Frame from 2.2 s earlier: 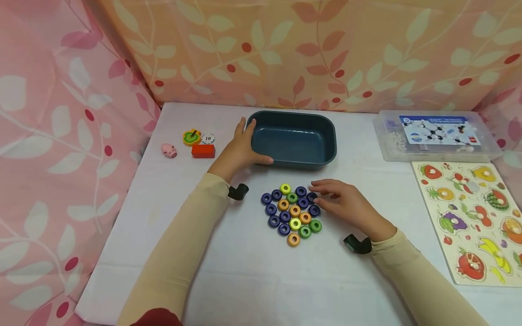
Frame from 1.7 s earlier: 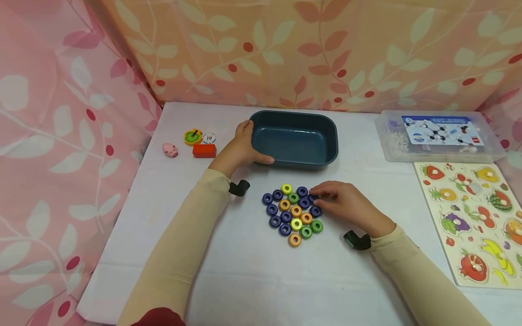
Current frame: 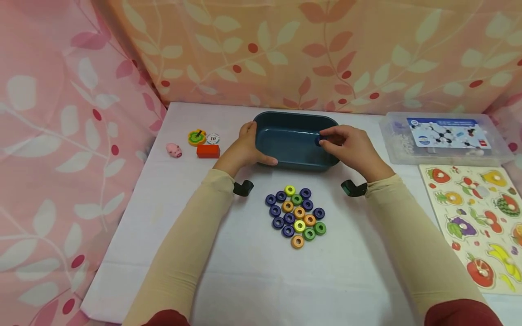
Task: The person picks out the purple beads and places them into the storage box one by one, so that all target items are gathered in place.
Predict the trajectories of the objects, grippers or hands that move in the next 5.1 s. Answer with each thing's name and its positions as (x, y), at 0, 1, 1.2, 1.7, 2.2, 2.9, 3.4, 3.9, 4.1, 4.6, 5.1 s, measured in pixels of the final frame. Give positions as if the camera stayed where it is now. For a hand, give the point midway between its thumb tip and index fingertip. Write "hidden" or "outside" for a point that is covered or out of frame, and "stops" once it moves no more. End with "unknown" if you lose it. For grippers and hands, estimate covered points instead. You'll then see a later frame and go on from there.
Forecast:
purple ring bead: (319, 140) (305, 141) stops
purple ring bead: (306, 193) (306, 193) (306, 193) (305, 193) (306, 193) (316, 157) (305, 145) (306, 153) stops
right hand: (319, 139) (318, 140) (316, 166) (303, 195) (305, 194) (315, 159) (304, 146) (306, 147) (286, 173) (268, 201) (268, 199)

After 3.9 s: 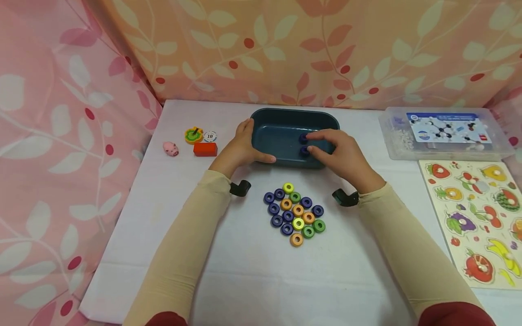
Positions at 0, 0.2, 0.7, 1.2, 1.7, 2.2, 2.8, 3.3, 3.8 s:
purple ring bead: (269, 197) (269, 197) (268, 199) (268, 200) (265, 200) (265, 195) (296, 146) (294, 152) (294, 152)
right hand: (305, 145) (284, 171) (266, 200) (266, 198) (265, 203) (265, 197) (296, 147) (297, 147) (276, 196)

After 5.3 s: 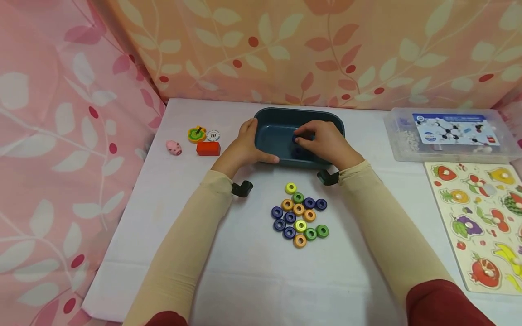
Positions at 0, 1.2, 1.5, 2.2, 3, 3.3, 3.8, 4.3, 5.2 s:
purple ring bead: (321, 205) (320, 204) (320, 204) (294, 141) (288, 149) stops
purple ring bead: (309, 203) (309, 203) (309, 203) (309, 203) (309, 203) (309, 203) (307, 202) (306, 151) (285, 138)
right hand: (295, 138) (321, 210) (321, 209) (293, 144) (301, 152) (310, 192) (308, 206) (303, 157) (288, 139)

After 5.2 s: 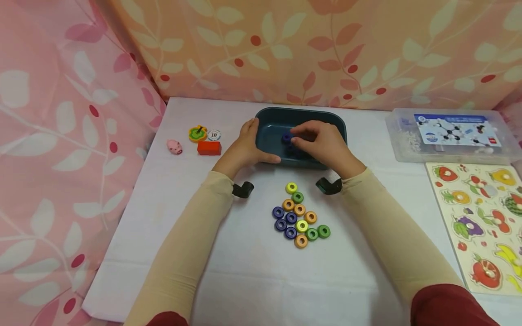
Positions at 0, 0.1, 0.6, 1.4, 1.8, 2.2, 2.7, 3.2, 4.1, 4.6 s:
purple ring bead: (278, 213) (278, 213) (275, 213) (291, 159) (278, 144) (279, 150) stops
purple ring bead: (281, 225) (281, 225) (281, 225) (281, 225) (281, 225) (281, 225) (279, 225) (278, 227) (284, 139) (272, 138)
right hand: (290, 139) (289, 159) (276, 218) (290, 163) (278, 145) (284, 146) (277, 223) (275, 232) (281, 138) (270, 135)

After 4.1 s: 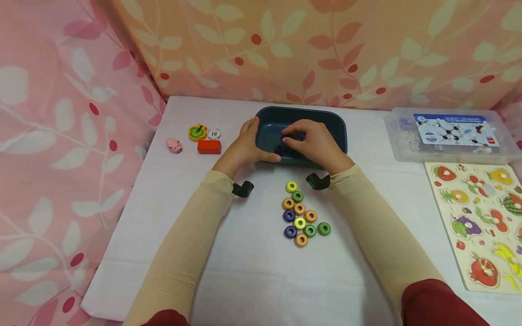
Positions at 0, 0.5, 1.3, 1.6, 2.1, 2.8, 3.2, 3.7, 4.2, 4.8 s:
purple ring bead: (285, 139) (272, 137) stops
purple ring bead: (289, 216) (289, 216) (289, 216) (287, 216) (285, 216) (321, 149) (321, 134) (322, 138) stops
right hand: (282, 137) (270, 134) (291, 202) (288, 222) (284, 222) (319, 153) (321, 136) (321, 134) (294, 216) (287, 235)

